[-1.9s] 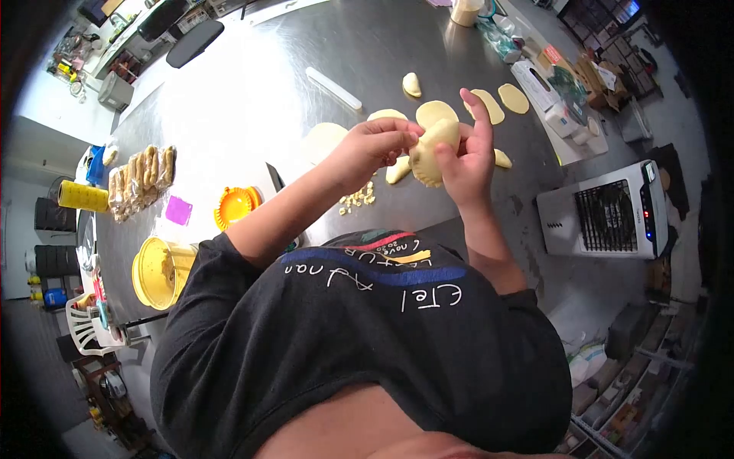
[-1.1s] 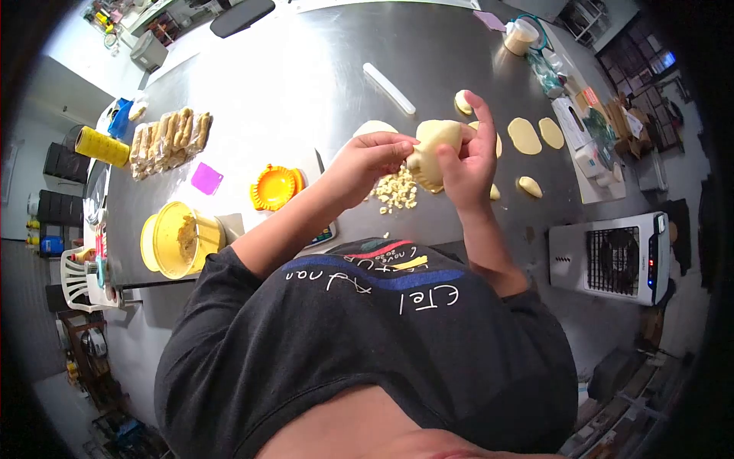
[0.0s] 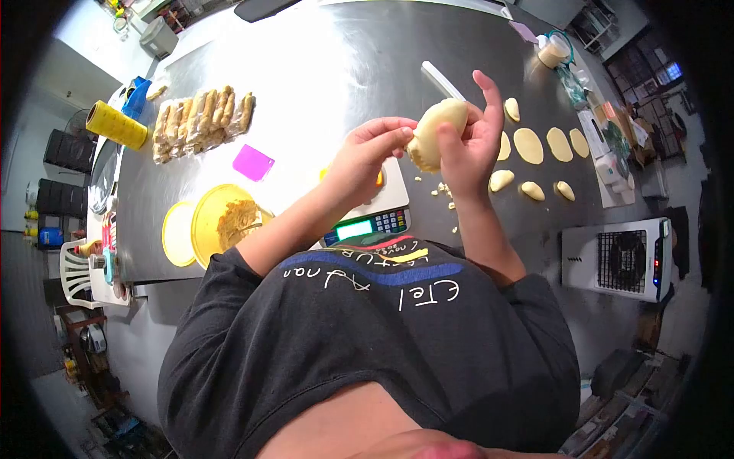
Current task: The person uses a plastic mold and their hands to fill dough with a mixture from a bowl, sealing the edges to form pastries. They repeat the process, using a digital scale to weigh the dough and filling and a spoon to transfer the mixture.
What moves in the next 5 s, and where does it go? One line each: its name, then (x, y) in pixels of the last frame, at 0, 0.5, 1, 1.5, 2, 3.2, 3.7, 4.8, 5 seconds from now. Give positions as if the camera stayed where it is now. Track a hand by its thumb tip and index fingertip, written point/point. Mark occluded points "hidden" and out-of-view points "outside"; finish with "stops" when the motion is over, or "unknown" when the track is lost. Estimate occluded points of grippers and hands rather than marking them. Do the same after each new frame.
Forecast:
crimped half-moon pastry: (436, 132) (458, 140) (474, 148) (475, 154) (486, 146) (494, 148) (507, 155) (534, 144) (535, 140)
left hand: (406, 133)/(420, 127) (426, 151)/(427, 150) (442, 167)/(444, 149) (434, 161)/(443, 159) (447, 173)/(449, 152) (445, 165)/(444, 154) (454, 162)/(463, 153) (473, 162)/(485, 148) (483, 166)/(484, 147)
right hand: (439, 124)/(475, 78) (463, 133)/(504, 93) (481, 142)/(527, 107) (486, 145)/(530, 109) (491, 140)/(545, 111) (498, 139)/(564, 123) (512, 147)/(577, 136) (552, 147)/(608, 144) (550, 144)/(615, 144)

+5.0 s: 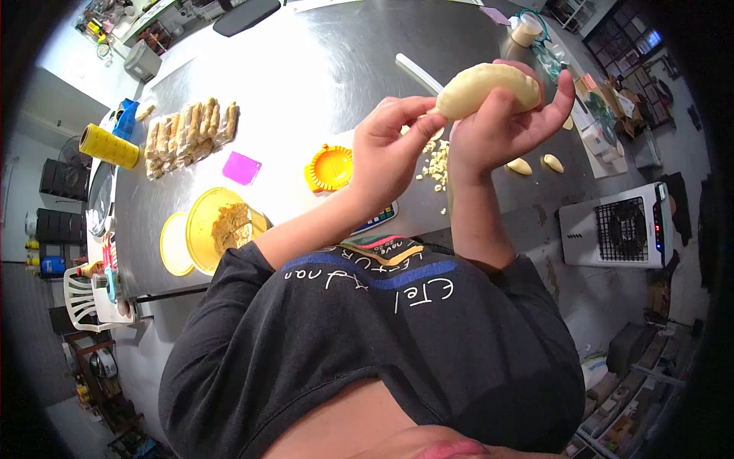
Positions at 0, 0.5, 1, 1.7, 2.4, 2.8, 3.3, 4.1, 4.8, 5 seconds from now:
crimped half-moon pastry: (485, 87) (478, 78) (473, 69) (466, 71) (453, 70) (508, 75) (569, 88) (566, 148) stops
left hand: (440, 122)/(441, 105) (416, 103)/(431, 91) (427, 108)/(430, 87) (421, 101)/(425, 86) (408, 81)/(419, 69) (448, 83)/(456, 80) (535, 105)/(529, 96) (460, 155)/(460, 144) (421, 120)/(405, 109) (411, 122)/(397, 115)
right hand: (499, 86)/(566, 75) (503, 78)/(576, 72) (498, 66)/(573, 63) (503, 68)/(574, 56) (482, 77)/(567, 79) (508, 81)/(571, 76) (561, 88)/(588, 82) (564, 139)/(571, 131) (416, 115)/(408, 108) (414, 111)/(408, 109)

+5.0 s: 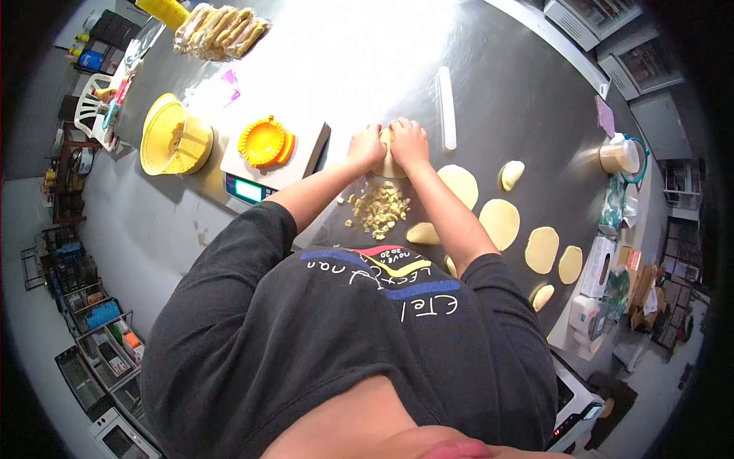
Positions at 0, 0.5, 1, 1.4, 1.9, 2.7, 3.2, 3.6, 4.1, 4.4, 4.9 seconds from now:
round dough disc: (389, 158) (390, 159) (388, 160) (390, 161) (391, 160) (393, 159) (292, 167) (255, 162) (260, 143) stops
left hand: (383, 144)/(378, 127) (380, 136)/(378, 131) (382, 137)/(380, 134) (386, 137)/(382, 135) (384, 138)/(380, 134) (384, 146)/(380, 145) (256, 133)/(299, 125) (212, 149)/(247, 129) (245, 137)/(253, 131) (250, 135)/(255, 129) (246, 135)/(247, 122)
right hand: (394, 135)/(392, 128) (394, 132)/(393, 131) (389, 135)/(390, 133) (389, 134)/(390, 132) (395, 132)/(395, 130) (403, 144)/(402, 140) (309, 199)/(297, 178) (278, 166)/(295, 124) (268, 133)/(281, 108) (276, 130)/(287, 114) (274, 135)/(284, 115)

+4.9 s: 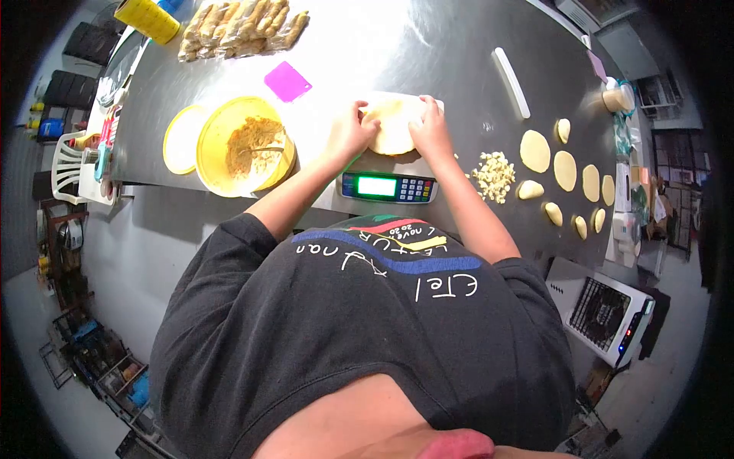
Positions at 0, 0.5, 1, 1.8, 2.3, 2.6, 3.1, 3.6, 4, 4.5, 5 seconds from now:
metal spoon: hidden hidden (276, 134) (212, 125) (214, 121) (213, 122) (210, 123) (263, 138) (361, 147) (368, 140) (363, 143)
metal spoon: (267, 148) (267, 148) hidden hidden (245, 157) (246, 177) (261, 155) (374, 123) (414, 133) (415, 132) (414, 110)
left hand: (377, 122)/(367, 108) (396, 167)/(385, 140) (277, 142)/(274, 133) (196, 143)/(199, 143) (199, 142)/(202, 137) (198, 142)/(202, 137) (193, 146)/(198, 140) (247, 175)/(249, 156) (334, 189)/(348, 160) (345, 182)/(356, 154) (344, 181)/(353, 153)
right hand: (416, 119)/(423, 97) (422, 147)/(410, 126) (299, 163)/(288, 134) (246, 143)/(253, 142) (251, 157)/(258, 158) (257, 171)/(255, 169) (283, 152)/(267, 153) (412, 143)/(392, 130) (450, 152)/(435, 140) (450, 148)/(434, 137) (452, 132)/(438, 121)

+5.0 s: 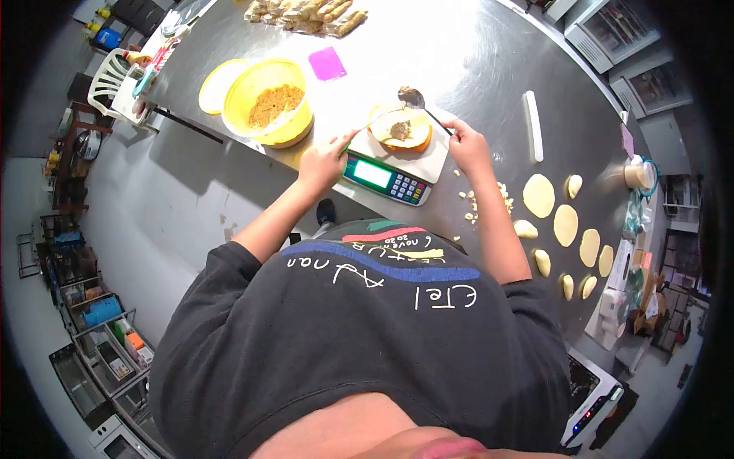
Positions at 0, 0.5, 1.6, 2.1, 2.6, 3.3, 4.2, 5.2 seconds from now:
metal spoon: (369, 124) (364, 133) (378, 123) (386, 130) (384, 126) (379, 117) (389, 131) (382, 128)
metal spoon: (427, 111) (433, 119) (428, 133) (428, 135) (432, 136) (440, 131) (434, 135) (415, 137)
left hand: (343, 153)/(358, 129) (339, 161)/(355, 137) (347, 149)/(357, 133) (352, 151)/(366, 135) (350, 149)/(363, 133) (352, 139)/(357, 129) (356, 152)/(368, 140) (359, 148)/(374, 150)
right hand: (455, 138)/(445, 126) (461, 149)/(452, 134) (461, 161)/(448, 148) (462, 162)/(449, 149) (469, 164)/(454, 150) (476, 162)/(462, 147) (470, 165)/(455, 149) (445, 175)/(431, 154)

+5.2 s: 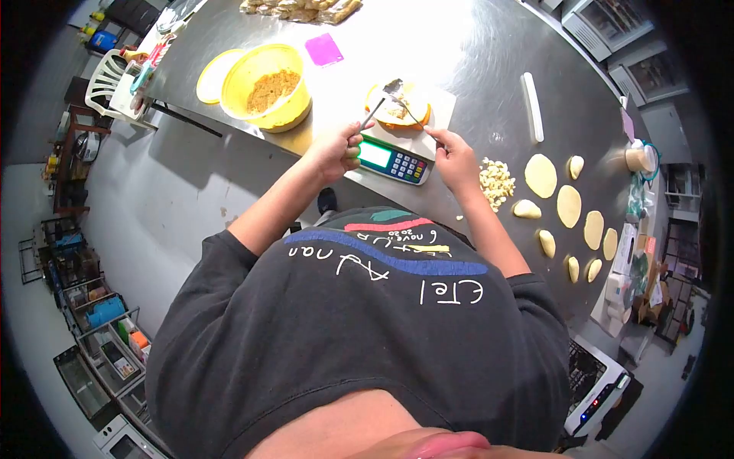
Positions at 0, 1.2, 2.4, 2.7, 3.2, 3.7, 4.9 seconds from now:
round dough disc: (398, 106) (398, 106) (398, 106) (398, 106) (395, 103) (355, 103) (394, 176)
orange plastic pastry mold: (398, 119) (398, 119) (398, 119) (398, 119) (402, 113) (370, 121) (417, 192)
metal spoon: (380, 104) (349, 103) (330, 50) (450, 91) (421, 80) (388, 88) (433, 191)
metal spoon: (414, 117) (425, 118) (274, 94) stops
left hand: (357, 124)/(373, 127) (324, 127)/(341, 128) (299, 99)/(323, 96) (323, 132)/(332, 137) (324, 115)/(332, 114) (331, 96)/(342, 105) (397, 118)/(431, 159)
right hand: (444, 150)/(430, 129) (449, 148)/(440, 130) (307, 105)/(328, 70) (425, 131)/(442, 123) (407, 122)/(428, 96) (375, 125)/(389, 102) (496, 252)/(474, 224)

